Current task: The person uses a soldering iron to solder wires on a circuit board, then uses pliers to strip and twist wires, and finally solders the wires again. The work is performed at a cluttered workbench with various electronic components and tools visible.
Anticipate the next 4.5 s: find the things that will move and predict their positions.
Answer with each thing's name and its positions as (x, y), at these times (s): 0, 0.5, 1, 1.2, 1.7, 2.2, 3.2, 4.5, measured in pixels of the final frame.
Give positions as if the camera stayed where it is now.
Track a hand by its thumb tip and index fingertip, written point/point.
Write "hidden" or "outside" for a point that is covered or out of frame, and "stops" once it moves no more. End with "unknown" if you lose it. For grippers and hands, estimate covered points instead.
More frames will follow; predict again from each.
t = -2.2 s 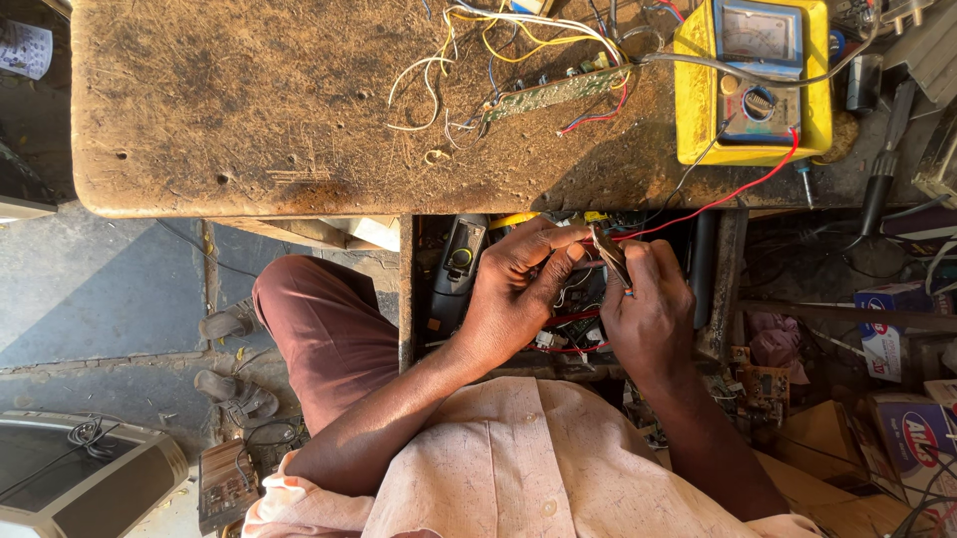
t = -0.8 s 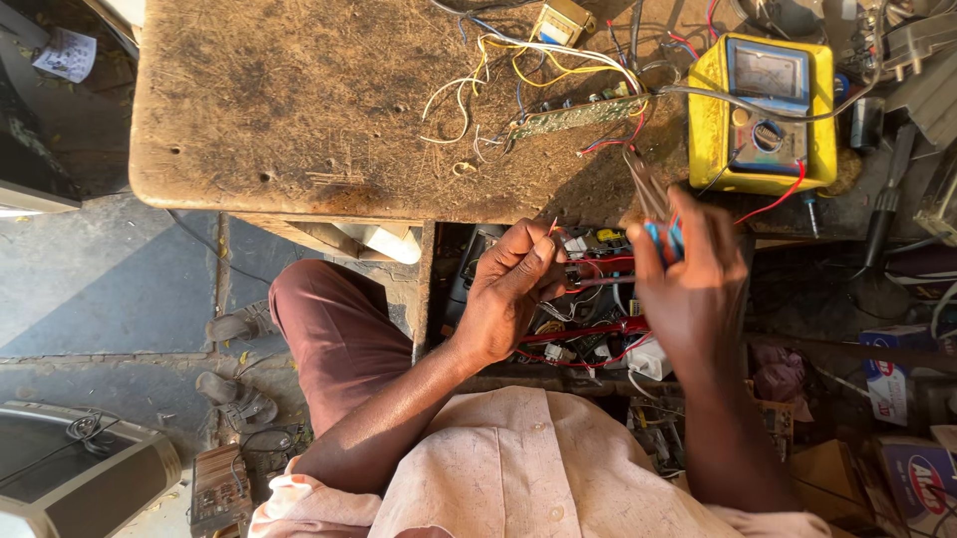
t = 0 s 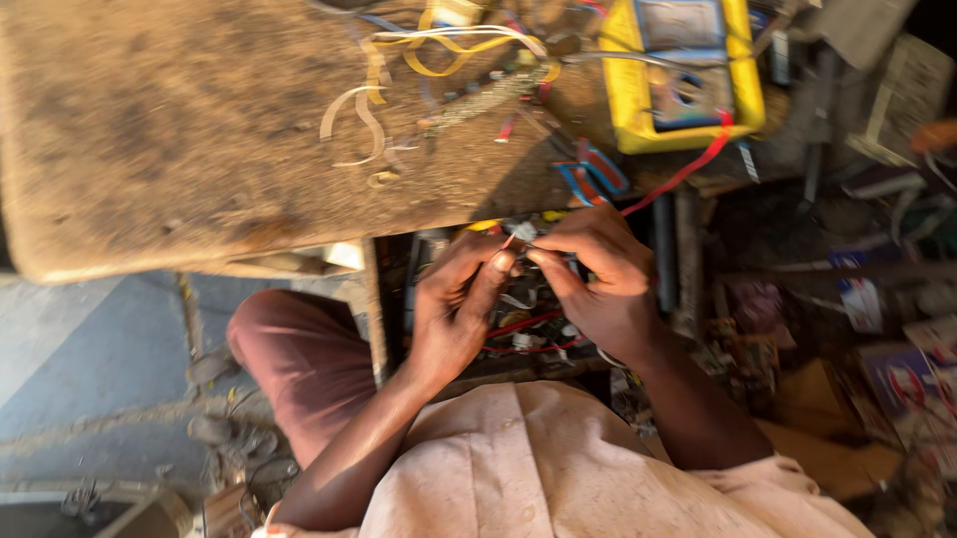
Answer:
small round yellow flux tin: hidden hidden hidden (824, 109) (559, 186) (533, 190) (535, 180) (495, 164)
soldering iron: (819, 127) (819, 127) (819, 127) (819, 127) (819, 127) (819, 127) (819, 127) (936, 154)
thin red wire: (505, 245) (498, 239) (496, 226) (510, 220) (504, 188) (503, 185) (498, 197) (442, 230)
left hand: (506, 260)/(516, 250) (496, 252)/(498, 241) (494, 243)/(496, 226) (505, 237)/(506, 222) (504, 206)/(501, 188) (500, 201)/(497, 182) (492, 201)/(494, 207) (466, 143)/(467, 135)
right hand: (533, 250)/(543, 243) (730, 151)/(764, 122) (744, 143)/(792, 88) (795, 145)/(841, 96) (559, 215)/(582, 155) (535, 218)/(551, 159) (530, 210)/(551, 151) outside

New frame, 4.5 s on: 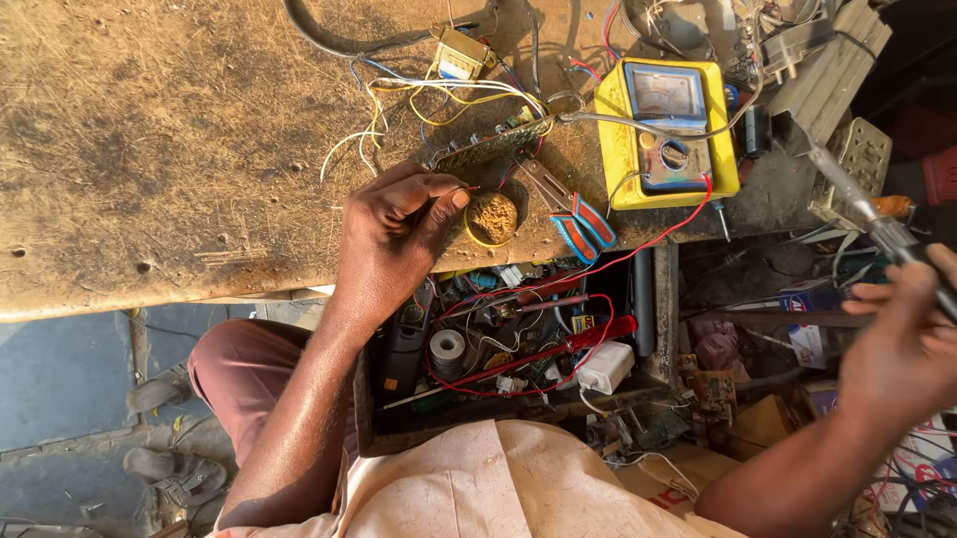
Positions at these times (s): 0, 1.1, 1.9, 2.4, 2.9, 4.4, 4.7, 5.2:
soldering iron: (891, 236) (665, 222) (659, 222) (661, 220) (690, 253) (621, 256) (623, 265) (619, 281)
thin red wire: (434, 284) (428, 291) (428, 294) (428, 295) (426, 294) (437, 307) stops
left hand: (463, 200)/(464, 191) (454, 204)/(452, 196) (453, 206)/(452, 196) (450, 209)/(453, 196) (461, 204)/(465, 193) (471, 209)/(476, 212) stops
right hand: (916, 273)/(923, 256) (690, 225)/(706, 220) (684, 236)/(700, 218) (693, 234)/(708, 217) (738, 255)/(723, 254) (665, 258)/(656, 251) (664, 278)/(667, 273) (644, 290)/(659, 293)

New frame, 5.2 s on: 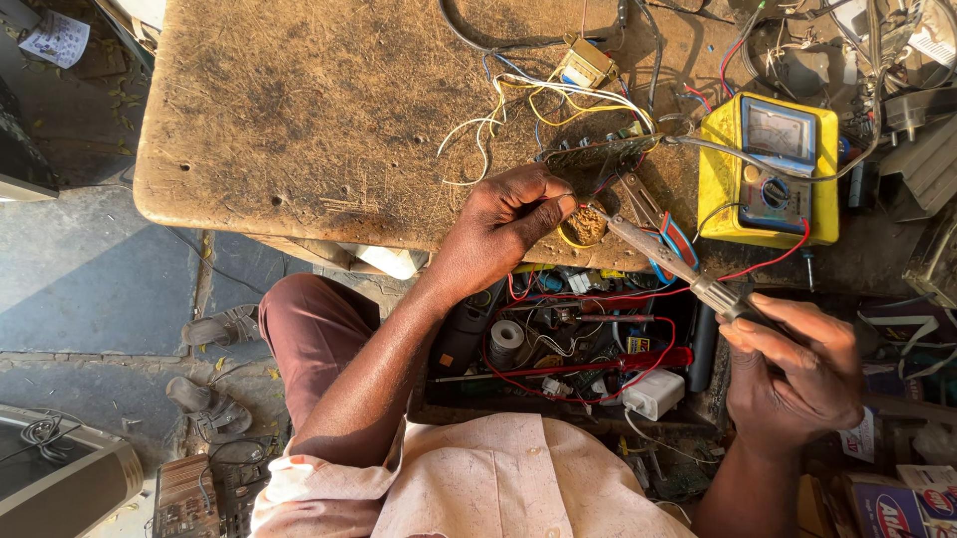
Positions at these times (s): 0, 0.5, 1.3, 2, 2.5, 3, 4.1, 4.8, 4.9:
soldering iron: (716, 296) (714, 300) (718, 299) (723, 292) (707, 290) (704, 290) (701, 310) stops
right hand: (726, 317)/(743, 323) (721, 318)/(737, 333) (730, 322)/(748, 320) (769, 308)/(760, 301) (750, 304)/(743, 297) (740, 310)/(740, 304) (714, 334)/(737, 333) (717, 341)/(741, 339) (718, 342)/(742, 340)

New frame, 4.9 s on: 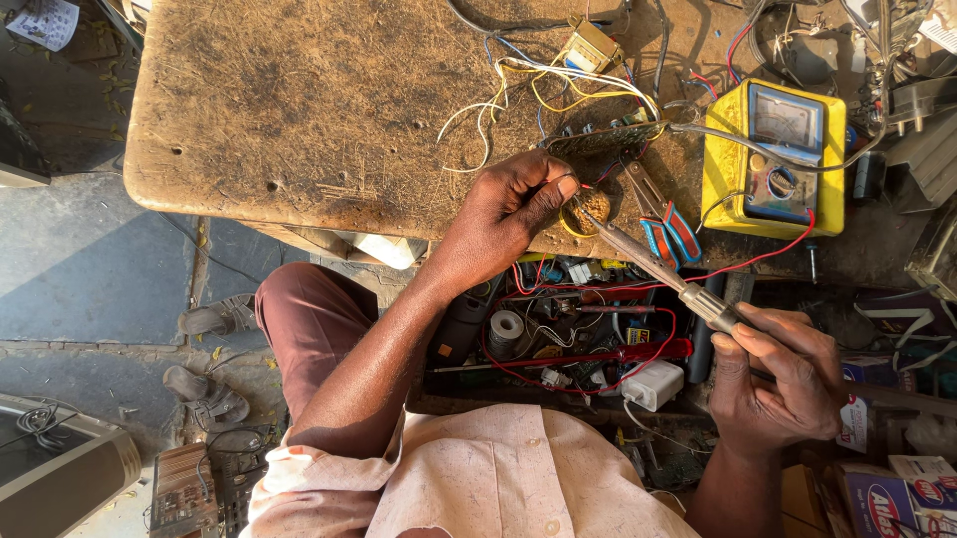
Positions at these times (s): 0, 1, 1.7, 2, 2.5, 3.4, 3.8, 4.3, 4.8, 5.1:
soldering iron: (704, 305) (825, 306) (921, 359) (738, 316) (711, 301) (699, 305) (700, 307) (702, 307) (863, 324) outside
left hand: (571, 186)/(572, 195) (568, 185)/(569, 196) (549, 196)/(551, 204) (563, 194)/(566, 196) (565, 197)/(571, 195) (565, 198)/(568, 195) (563, 197)/(570, 194) (562, 196)/(566, 198) (559, 190)/(562, 198) (543, 200)/(541, 203)
right hand: (722, 333)/(746, 331) (872, 336)/(845, 331) outside/(930, 397) (764, 338)/(777, 337) (729, 328)/(749, 327) (709, 334)/(738, 335) (711, 334)/(741, 333) (712, 330)/(740, 326) (910, 364)/(871, 369) outside

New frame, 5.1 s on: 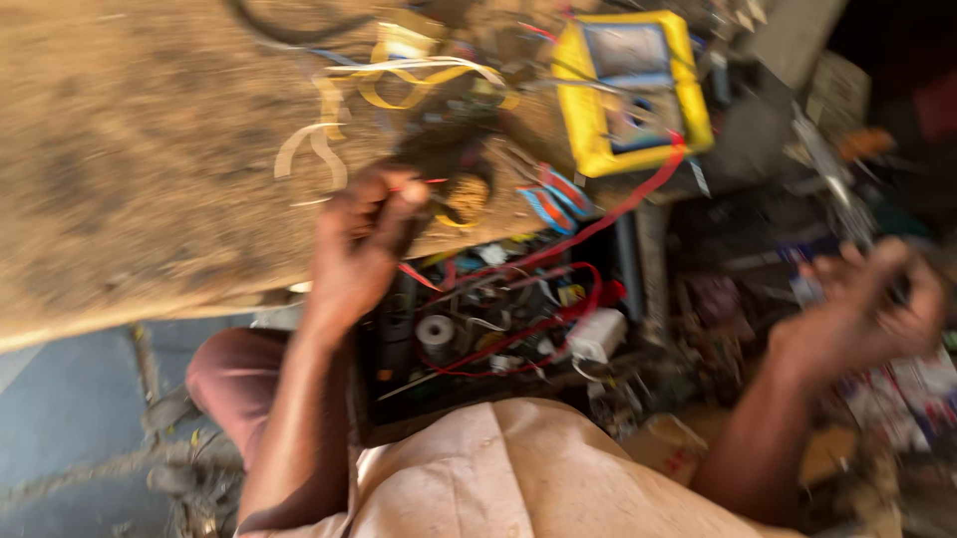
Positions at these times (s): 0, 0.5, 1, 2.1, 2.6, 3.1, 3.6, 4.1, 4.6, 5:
pliers with blue and orange handles: (544, 187) (544, 187) (544, 187) (544, 187) (544, 187) (544, 187) (544, 187) (544, 187) (515, 158) (540, 161)
small round yellow flux tin: (462, 199) (462, 199) (462, 199) (475, 202) (477, 203) (484, 195) (480, 204) (493, 194) (485, 197) (485, 197)
soldering iron: (855, 221) (800, 141) (742, 136) stops
thin red wire: (423, 279) (425, 283) (426, 284) (442, 283) (449, 281) (448, 281) (445, 282) (420, 272) (400, 244) (389, 246)
white and yellow wires: (317, 134) (317, 134) (317, 134) (317, 134) (317, 134) (317, 134) (317, 134) (317, 134) (329, 101) (328, 97)
left hand: (417, 191)/(419, 194) (418, 190)/(427, 196) (431, 192)/(434, 197) (459, 214)/(452, 197) (463, 211)/(456, 203) (460, 209)/(452, 201) (460, 208)/(453, 197) (434, 188)/(438, 182) (361, 130)/(376, 136) (324, 125)/(341, 134)
right hand: (886, 256)/(881, 255) (802, 143)/(823, 145) (599, 212)/(615, 194) (472, 229)/(494, 175) (478, 225)/(497, 181) (482, 221)/(509, 171) (477, 229)/(506, 177) (491, 223)/(515, 167) (516, 178)/(529, 146) (538, 174)/(546, 150)

